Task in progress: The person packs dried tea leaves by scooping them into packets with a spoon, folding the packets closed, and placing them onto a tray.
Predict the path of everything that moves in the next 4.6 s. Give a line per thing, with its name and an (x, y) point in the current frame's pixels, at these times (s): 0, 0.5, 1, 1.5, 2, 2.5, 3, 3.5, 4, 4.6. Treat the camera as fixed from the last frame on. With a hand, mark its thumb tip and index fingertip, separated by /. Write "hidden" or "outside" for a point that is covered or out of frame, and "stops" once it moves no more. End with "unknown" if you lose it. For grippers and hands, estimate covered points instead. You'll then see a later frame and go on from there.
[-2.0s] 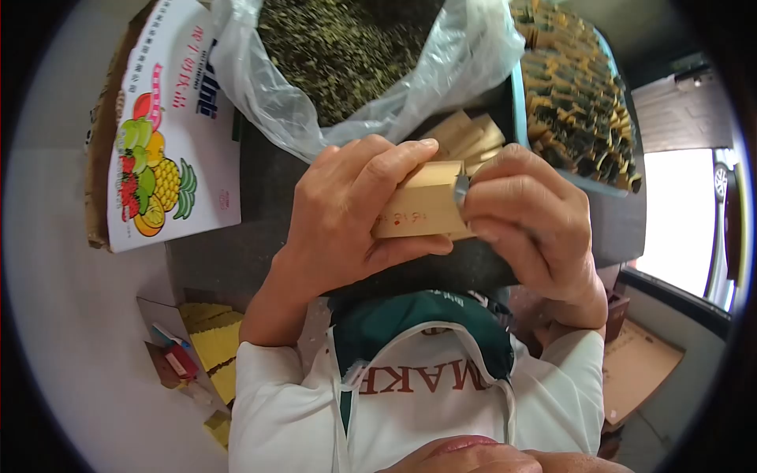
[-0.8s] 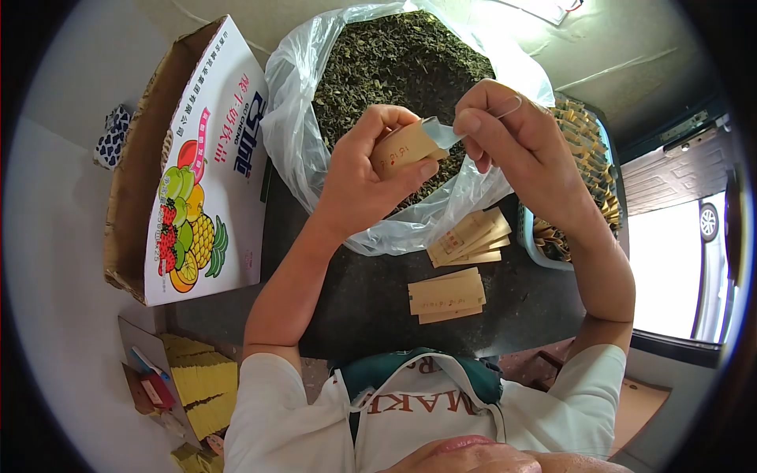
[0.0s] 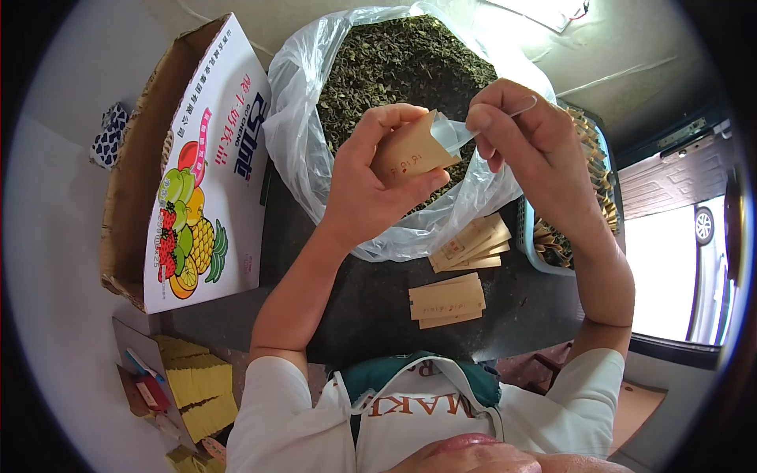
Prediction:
clear plastic spoon: (468, 132) (473, 116) (457, 103) (447, 94) (455, 115) (437, 108) (447, 95) (454, 85) (427, 122) (447, 91)
kraft paper tea packet: (415, 151) (393, 140) (391, 138) (391, 135) (397, 140) (400, 139) (391, 133) (390, 133) (397, 139) (389, 132)
left hand: (445, 178)/(420, 120) (427, 166)/(395, 114) (421, 167)/(395, 115) (422, 160)/(395, 117) (425, 161)/(402, 120) (429, 159)/(405, 122) (420, 154)/(391, 107) (421, 153)/(393, 115) (426, 160)/(401, 118) (425, 154)/(393, 109)
right hand: (481, 108)/(477, 130) (507, 85)/(496, 111) (416, 121)/(410, 121) (462, 72)/(454, 87) (463, 89)/(458, 108) (468, 98)/(456, 92) (410, 118)/(406, 113) (469, 59)/(461, 75) (424, 114)/(423, 121) (476, 100)/(459, 84)

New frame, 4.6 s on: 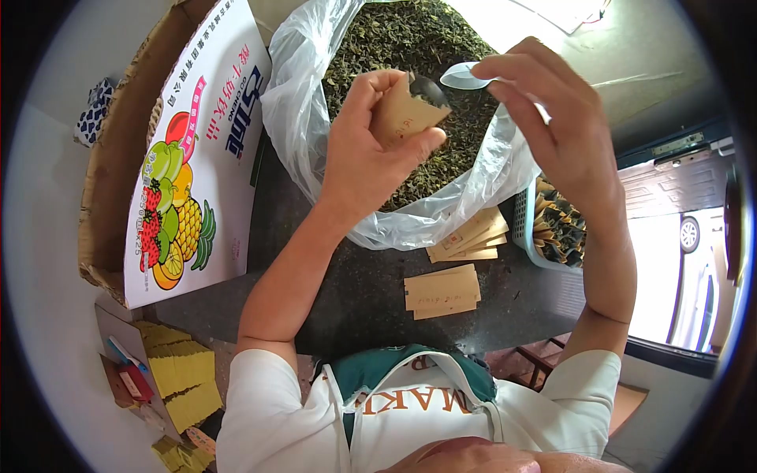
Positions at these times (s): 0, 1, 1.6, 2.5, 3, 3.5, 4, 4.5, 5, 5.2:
clear plastic spoon: (475, 76) hidden hidden (585, 330) (518, 329) (519, 325) (541, 308) (522, 318) (511, 323) (514, 309)
kraft paper tea packet: (408, 112) (615, 331) (635, 283) (620, 275) hidden hidden hidden hidden hidden hidden
kraft paper tea packet: (441, 287) (441, 287) (441, 287) (441, 287) (448, 283) (436, 270) (439, 295) (455, 320) (448, 324) (461, 310)
left hand: (440, 139)/(408, 89) (573, 311)/(600, 290) (598, 254)/(614, 248) (595, 288)/(627, 264) (465, 311)/(471, 284) (453, 285)/(453, 274) (465, 299)/(473, 300) (474, 319)/(481, 315) (487, 363)/(484, 298) (492, 346)/(497, 287)
right hand: (505, 88)/(489, 71) (593, 342)/(599, 343) (619, 291)/(621, 285) (610, 307)/(598, 300) (551, 297)/(527, 300) (550, 292)/(524, 290) (567, 304)/(549, 301) (531, 314)/(523, 317) (520, 317)/(513, 317) (525, 295)/(515, 304)

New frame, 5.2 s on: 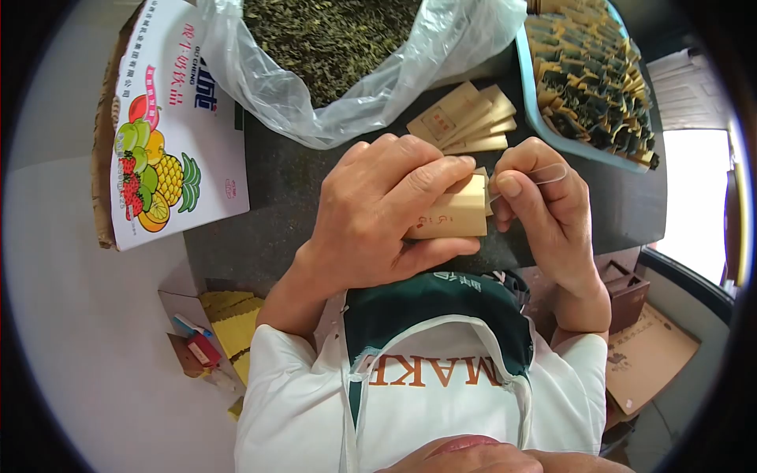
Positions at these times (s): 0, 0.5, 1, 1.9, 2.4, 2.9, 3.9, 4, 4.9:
clear plastic spoon: (494, 195) (421, 24) outside outside outside outside outside outside outside
kraft paper tea packet: (450, 209) (355, 59) (288, 13) (269, 4) (264, 9) (265, 13) (289, 8) (299, 8) (282, 5)
left hand: (473, 252)/(460, 162) (402, 89)/(382, 19) (349, 28)/outside (327, 15)/outside (318, 12)/outside (314, 27)/outside (339, 13)/outside (347, 14)/outside (331, 9)/outside
right hand: (505, 171)/(498, 188) outside/(439, 23) outside outside outside (349, 19)/(361, 18) outside outside outside/(340, 4)

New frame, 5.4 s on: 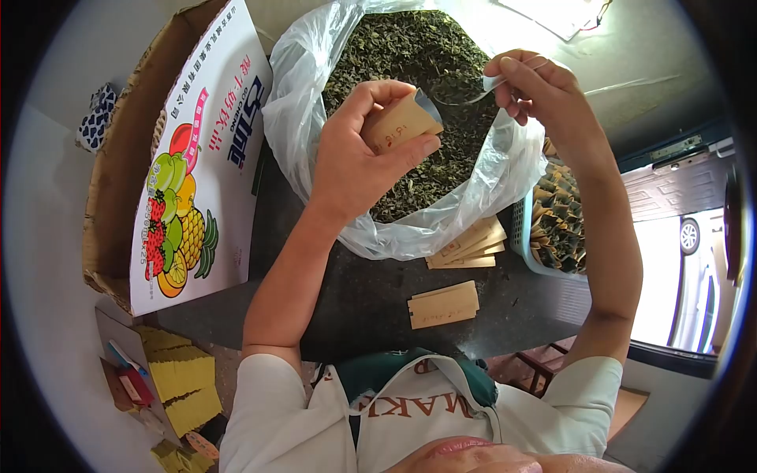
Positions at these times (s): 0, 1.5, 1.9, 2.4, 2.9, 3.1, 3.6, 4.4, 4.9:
clear plastic spoon: (478, 88) (453, 83) (454, 101) (438, 122) (475, 86) (505, 173) (525, 344) hidden hidden
kraft paper tea packet: (401, 123) (393, 116) (402, 125) (407, 129) (410, 131) (433, 160) (519, 310) (610, 323) (607, 275)
left hand: (436, 144)/(410, 98) (424, 131)/(398, 86) (437, 141)/(406, 100) (443, 149)/(420, 113) (448, 148)/(428, 111) (471, 193)/(464, 124) (516, 342)/(562, 278) (576, 295)/(601, 287) (577, 285)/(606, 264)
right hand: (502, 59)/(488, 76) (467, 59)/(459, 75) (463, 74)/(452, 91) (446, 111)/(436, 110) (501, 91)/(485, 77) (572, 145)/(542, 128) (521, 337)/(524, 320) (607, 339)/(613, 338) (602, 290)/(609, 283)

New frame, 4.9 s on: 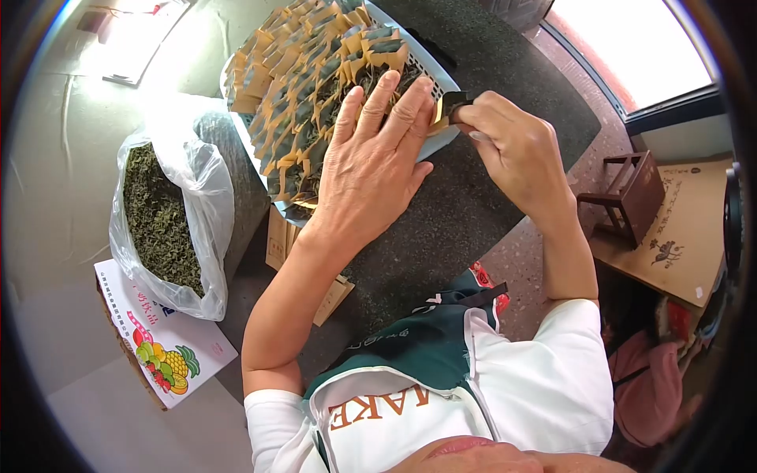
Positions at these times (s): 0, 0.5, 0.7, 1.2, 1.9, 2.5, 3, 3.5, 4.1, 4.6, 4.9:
clear plastic spoon: hidden hidden hidden hidden hidden (424, 301) (413, 277) (354, 341) (329, 355) (316, 355) (315, 348)
kraft paper tea packet: (332, 300) (332, 300) (332, 300) (332, 300) (332, 300) (332, 300) (316, 294) (322, 338) (314, 345) (330, 338) (315, 346)
left hand: (422, 168)/(430, 101) (411, 180)/(430, 125) (438, 213)/(454, 159) outside (467, 399)/(473, 398) (356, 332)/(334, 322) (326, 310)/(295, 292) (348, 357)/(292, 334) (338, 361)/(283, 344) (345, 352)/(299, 330) (333, 361)/(291, 339)
right hand: (475, 132)/(466, 117) (473, 147)/(467, 134) (466, 189)/(457, 184) (417, 260)/(407, 259) (427, 272)/(410, 274) (435, 271)/(408, 268) (440, 258)/(413, 242) (384, 352)/(362, 331) (345, 372)/(338, 345) (307, 352)/(319, 343) (303, 322)/(315, 336)

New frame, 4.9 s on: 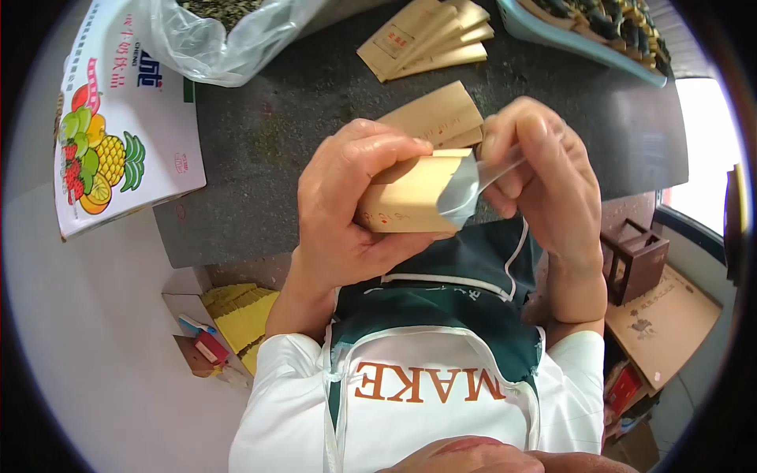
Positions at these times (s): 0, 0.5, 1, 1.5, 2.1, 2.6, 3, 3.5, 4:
clear plastic spoon: (487, 180) (420, 90) hidden outside outside hidden hidden hidden hidden
kraft paper tea packet: (416, 193) (371, 105) outside outside outside outside outside outside outside
left hand: (455, 231)/(424, 145) (406, 144)/(342, 58) outside outside outside outside outside outside outside
right hand: (534, 112)/(498, 158) (424, 51)/(431, 69) unknown

